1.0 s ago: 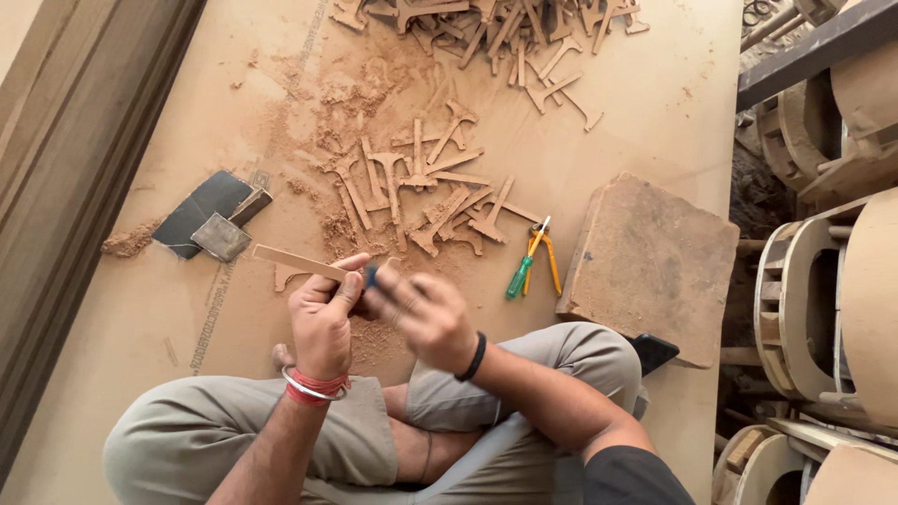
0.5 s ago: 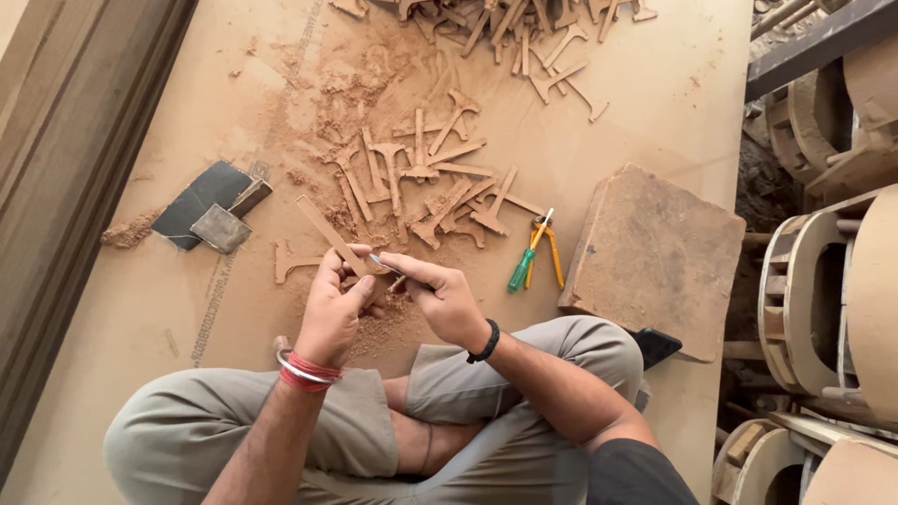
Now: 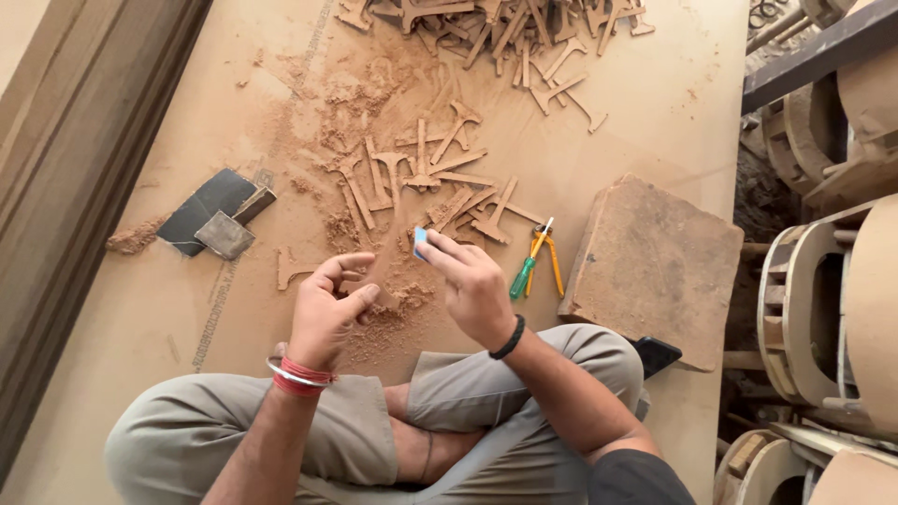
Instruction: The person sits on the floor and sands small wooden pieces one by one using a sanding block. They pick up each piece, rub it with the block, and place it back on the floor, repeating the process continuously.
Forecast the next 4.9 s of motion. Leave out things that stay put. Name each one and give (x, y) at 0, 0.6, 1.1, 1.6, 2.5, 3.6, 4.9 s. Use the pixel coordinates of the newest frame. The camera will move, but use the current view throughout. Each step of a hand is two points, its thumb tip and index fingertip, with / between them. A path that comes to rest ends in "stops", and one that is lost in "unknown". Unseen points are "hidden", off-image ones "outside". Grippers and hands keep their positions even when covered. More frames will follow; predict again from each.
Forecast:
T-shaped wooden piece: (380, 264) (406, 256) (392, 274) (407, 261) (411, 258) (414, 254) (399, 242)
small blue sanding block: (421, 243) (382, 265) (401, 251) (422, 229) (385, 264) (383, 257) (382, 254)
left hand: (375, 290)/(371, 261) (375, 287)/(372, 283) (381, 287)/(376, 287) (380, 291)/(375, 291) (353, 280)/(361, 273) (375, 282)/(372, 281) (352, 279)/(347, 287)
right hand: (444, 272)/(415, 247) (405, 297)/(379, 274) (418, 281)/(397, 256) (434, 267)/(414, 239) (403, 290)/(381, 272) (405, 298)/(382, 261) (412, 272)/(387, 249)

